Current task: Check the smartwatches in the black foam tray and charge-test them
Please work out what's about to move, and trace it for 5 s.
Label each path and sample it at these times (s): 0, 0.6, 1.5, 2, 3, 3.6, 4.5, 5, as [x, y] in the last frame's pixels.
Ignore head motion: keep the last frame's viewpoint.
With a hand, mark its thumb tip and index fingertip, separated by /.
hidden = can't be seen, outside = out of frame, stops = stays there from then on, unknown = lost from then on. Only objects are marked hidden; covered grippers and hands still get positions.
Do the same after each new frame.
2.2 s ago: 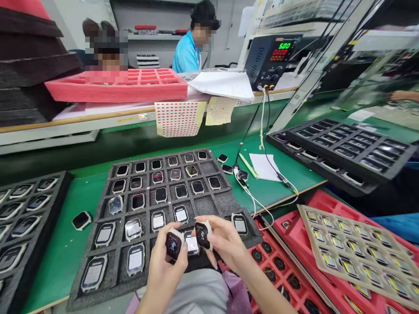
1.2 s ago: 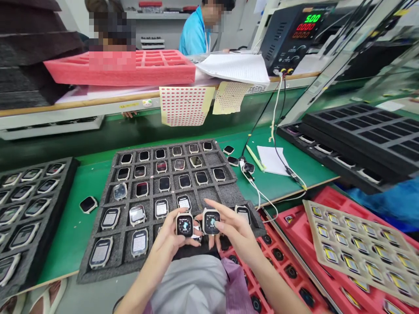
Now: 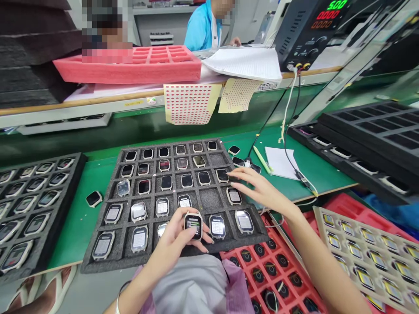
silver smartwatch: [192, 226] [215, 198] [212, 195] stops
silver smartwatch: [223, 175] [239, 171] [215, 137] [201, 147] [205, 148] stops
silver smartwatch: [204, 178] [204, 178] [195, 160] [186, 161] [187, 161] [188, 163] [187, 158] [189, 157]
left hand: [198, 223]/[198, 213] [220, 208]/[218, 195] [202, 153]/[202, 157] [192, 161]/[192, 152] [192, 163]/[194, 153] [193, 165]/[196, 155] [191, 157]/[191, 149] [188, 160]/[193, 149]
right hand: [232, 187]/[224, 176] [230, 173]/[231, 175] [220, 140]/[207, 135] [207, 151]/[197, 145] [208, 154]/[200, 148] [209, 153]/[199, 149] [208, 151]/[199, 148] [208, 153]/[201, 143]

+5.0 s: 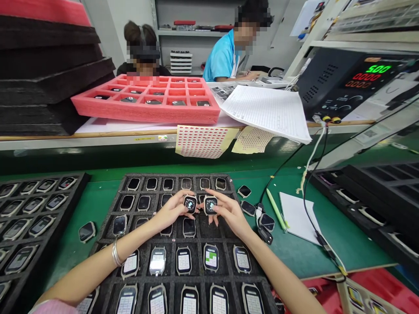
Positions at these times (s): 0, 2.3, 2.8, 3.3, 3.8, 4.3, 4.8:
silver smartwatch: [210, 205] [193, 195] [201, 208] stops
silver smartwatch: [190, 204] [184, 196] [184, 205] [185, 209] stops
left hand: [189, 210]/[195, 194] [193, 206]/[193, 198] [189, 209]/[192, 196] [190, 214]/[196, 203] stops
right hand: [212, 205]/[206, 188] [193, 194]/[191, 181] [204, 206]/[195, 193] [205, 209]/[196, 197] stops

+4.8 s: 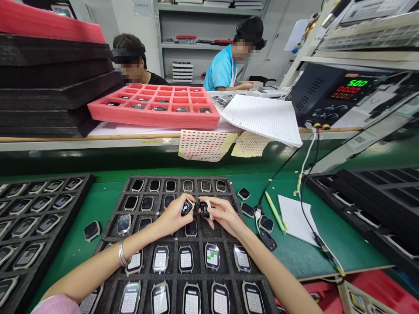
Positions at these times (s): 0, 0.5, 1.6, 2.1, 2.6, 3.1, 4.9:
left hand: [192, 212]/[196, 202] [191, 206]/[193, 193] [192, 212]/[195, 200] [193, 211]/[196, 199] [193, 215]/[198, 204] [193, 215]/[197, 204] unknown

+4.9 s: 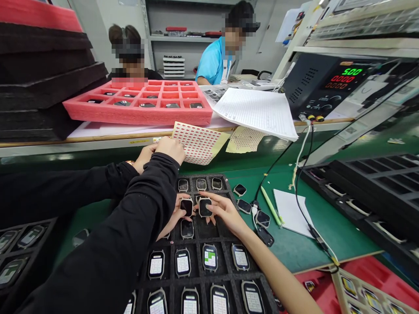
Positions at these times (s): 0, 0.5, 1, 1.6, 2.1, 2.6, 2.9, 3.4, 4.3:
silver smartwatch: [205, 207] [198, 208] [199, 211] [199, 212] [200, 213] [200, 211] [199, 213] [204, 205] [204, 203]
right hand: [206, 205]/[199, 192] [202, 208]/[195, 196] [203, 213]/[193, 198] [202, 214]/[192, 199] [203, 214]/[193, 199] [204, 213]/[194, 199] [203, 214]/[193, 199] [206, 203]/[198, 191] [208, 203]/[200, 188]

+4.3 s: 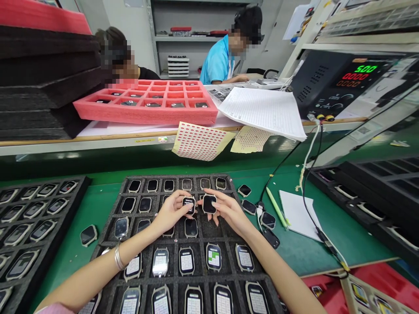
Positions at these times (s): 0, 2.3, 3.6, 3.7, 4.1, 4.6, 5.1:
silver smartwatch: [209, 203] [208, 210] [202, 211] [202, 211] [202, 210] [202, 211] [201, 216]
silver smartwatch: [189, 206] [187, 208] [187, 210] [186, 210] [186, 212] [186, 211] [187, 217]
left hand: [194, 204]/[190, 197] [194, 212]/[195, 204] [192, 215]/[195, 203] [192, 215]/[195, 203] [190, 216]/[194, 206] [191, 215]/[194, 202] [193, 222]/[197, 213]
right hand: [212, 203]/[204, 188] [212, 210]/[202, 197] [207, 210]/[198, 198] [206, 210]/[198, 198] [206, 210]/[197, 200] [205, 211]/[197, 197] [204, 217]/[194, 204]

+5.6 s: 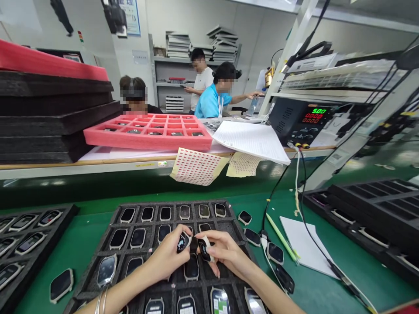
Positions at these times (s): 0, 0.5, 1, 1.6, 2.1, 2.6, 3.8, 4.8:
silver smartwatch: [204, 249] [206, 248] [206, 250] [207, 238] [206, 240] [208, 243] [233, 259] hidden
silver smartwatch: [183, 242] [186, 245] [184, 245] [184, 237] [186, 238] [182, 236] [164, 237] [161, 234]
silver smartwatch: [191, 268] [191, 268] [191, 268] [191, 268] [191, 268] [191, 268] [186, 261] [180, 228]
left hand: [188, 247]/[193, 237] [191, 249]/[196, 240] [190, 247]/[194, 237] [184, 234]/[188, 227] [185, 239]/[188, 228] [187, 240]/[187, 227] [173, 247]/[172, 228] [166, 239]/[168, 224]
right hand: [208, 248]/[196, 234] [209, 246]/[197, 230] [209, 248]/[197, 231] [208, 232]/[199, 221] [207, 238]/[198, 221] [209, 259]/[201, 225] [181, 268]/[183, 258] [179, 231]/[175, 213]

